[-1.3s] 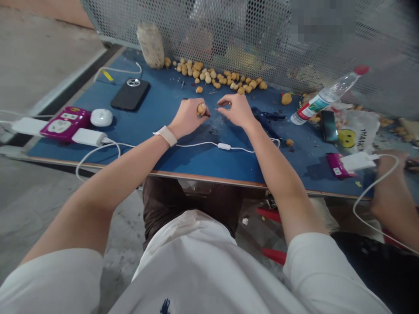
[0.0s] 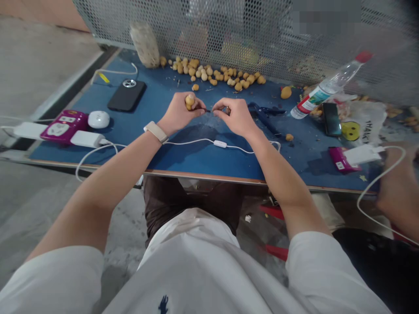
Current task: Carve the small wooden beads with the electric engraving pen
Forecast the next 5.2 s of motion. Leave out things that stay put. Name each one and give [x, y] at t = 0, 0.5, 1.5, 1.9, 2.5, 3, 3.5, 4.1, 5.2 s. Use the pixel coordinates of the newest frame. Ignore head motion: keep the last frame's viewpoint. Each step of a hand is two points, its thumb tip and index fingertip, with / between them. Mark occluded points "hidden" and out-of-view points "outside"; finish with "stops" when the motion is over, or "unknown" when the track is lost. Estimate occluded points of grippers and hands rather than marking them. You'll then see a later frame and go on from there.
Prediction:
small tan wooden bead: [190, 101] [189, 100] [188, 101] [186, 98] [190, 102] [192, 103] [189, 100] [187, 98] [184, 95]
black electric engraving pen: [225, 111] [225, 111] [226, 111] [226, 111] [225, 114] [225, 115] [227, 109] [233, 121] [234, 118]
left hand: [208, 114]/[189, 109] [207, 114]/[188, 107] [211, 114]/[188, 108] [209, 104]/[186, 105] stops
right hand: [207, 111]/[210, 113] [204, 112]/[207, 112] [205, 112]/[207, 112] [206, 107]/[208, 111] [211, 111]/[207, 113] [211, 112]/[206, 113] [211, 104]/[205, 106] [207, 104]/[213, 109] [207, 105]/[213, 110]

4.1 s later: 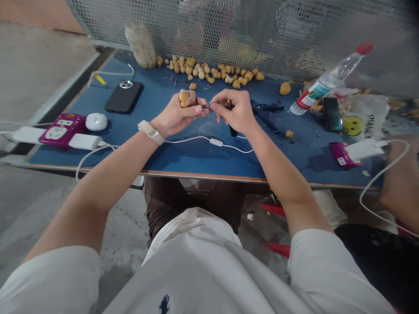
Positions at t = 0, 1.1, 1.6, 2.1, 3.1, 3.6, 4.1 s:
small tan wooden bead: [184, 97] [180, 94] [176, 93] [177, 96] [179, 94] [177, 92] [176, 91]
black electric engraving pen: [231, 120] [232, 116] [229, 107] [228, 107] [228, 105] [229, 125] [223, 109]
left hand: [207, 107]/[184, 105] [206, 104]/[182, 104] [204, 99]/[179, 101] [201, 103]/[179, 103] [203, 103]/[182, 103] [203, 104]/[179, 102] [205, 100]/[179, 99]
right hand: [204, 103]/[211, 107] [204, 104]/[210, 109] [207, 100]/[209, 107] [206, 100]/[209, 108] [205, 98]/[209, 105] [208, 120]/[210, 109] [203, 114]/[207, 113]

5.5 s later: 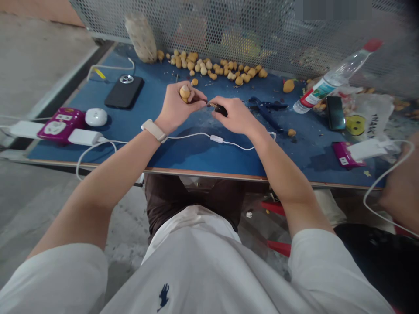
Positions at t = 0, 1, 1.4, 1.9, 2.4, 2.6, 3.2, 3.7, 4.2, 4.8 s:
small tan wooden bead: [185, 92] [205, 119] [217, 136] [216, 130] [210, 113] [198, 93] [205, 90] [208, 97] [210, 103] [210, 107]
black electric engraving pen: [221, 110] [229, 104] [236, 105] [234, 108] [234, 107] [232, 108] [230, 112] stops
small dark-tipped engraving bit: [208, 103] [216, 92] [226, 92] [223, 96] [223, 96] [222, 96] [216, 101] [215, 104] [216, 106] hidden
left hand: [209, 106]/[186, 101] [215, 128]/[208, 124] [222, 142]/[220, 142] [225, 143]/[216, 141] [221, 116]/[210, 122] [206, 87]/[204, 102] [215, 91]/[211, 91] [215, 96]/[210, 99] [218, 96]/[215, 105] [217, 98]/[212, 102]
right hand: [206, 115]/[206, 111] [212, 108]/[219, 107] [222, 106]/[225, 109] [217, 107]/[223, 109] [218, 106]/[223, 109] [217, 108]/[223, 111] [214, 114]/[220, 115] [213, 117]/[217, 116] stops

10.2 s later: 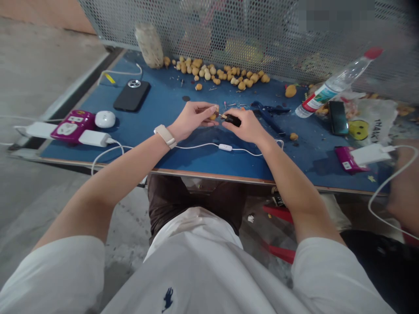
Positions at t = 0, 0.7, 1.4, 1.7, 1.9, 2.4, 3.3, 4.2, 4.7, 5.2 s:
left hand: [220, 105]/[218, 109] [220, 106]/[219, 109] [214, 108]/[214, 114] [217, 105]/[214, 113] [219, 103]/[212, 113] [222, 95]/[212, 111] [215, 88]/[214, 111] [218, 91]/[214, 118] [218, 93]/[212, 119] [221, 94]/[210, 119]

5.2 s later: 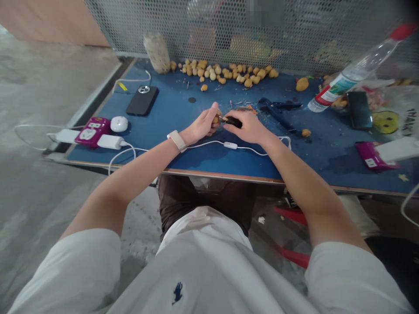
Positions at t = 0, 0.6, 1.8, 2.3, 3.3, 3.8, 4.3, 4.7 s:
left hand: [226, 92]/[215, 119] [222, 91]/[216, 118] [221, 92]/[216, 118] [222, 93]/[216, 118] [221, 92]/[214, 117] [217, 90]/[215, 118] [219, 90]/[210, 117] [221, 90]/[213, 118]

